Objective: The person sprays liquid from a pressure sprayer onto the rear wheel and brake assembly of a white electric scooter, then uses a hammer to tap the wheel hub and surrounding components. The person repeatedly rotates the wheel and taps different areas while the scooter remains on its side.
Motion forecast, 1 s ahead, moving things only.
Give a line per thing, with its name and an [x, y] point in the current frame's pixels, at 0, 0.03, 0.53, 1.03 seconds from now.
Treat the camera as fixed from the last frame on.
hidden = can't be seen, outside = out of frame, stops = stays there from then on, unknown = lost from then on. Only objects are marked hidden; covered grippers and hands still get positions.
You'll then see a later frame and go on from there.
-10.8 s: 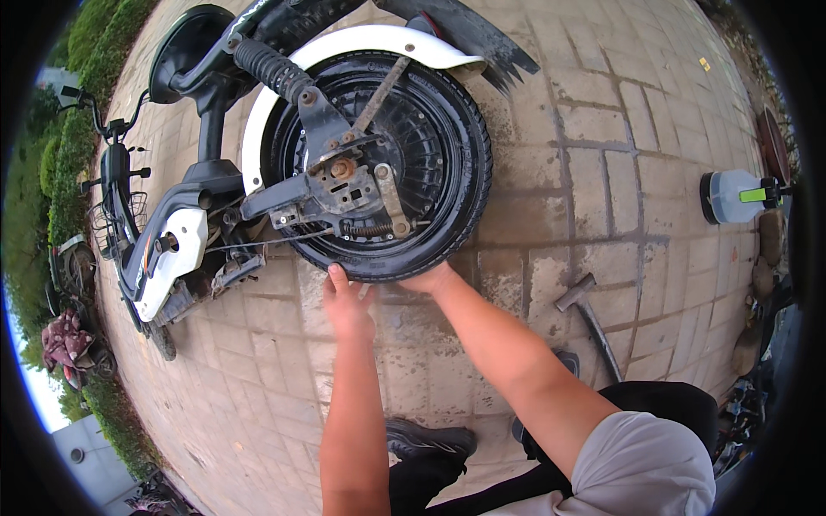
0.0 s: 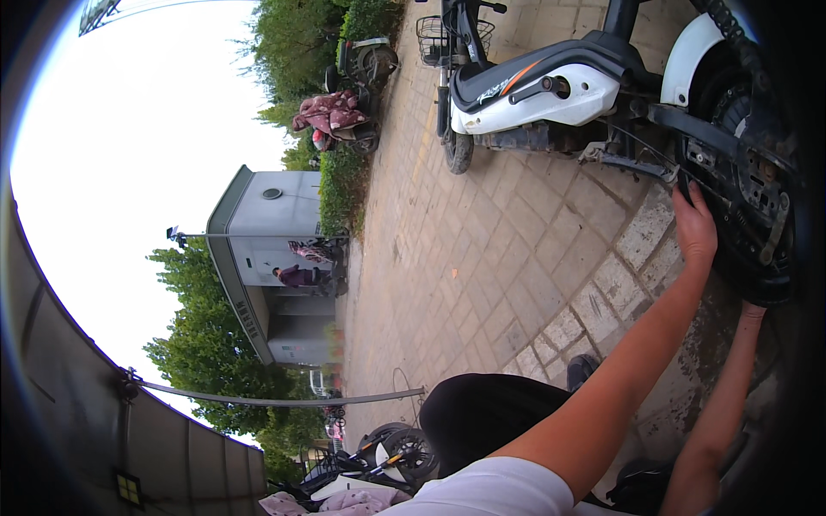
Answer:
black scooter rear wheel: [749, 187] [749, 187] [758, 171] [758, 171]

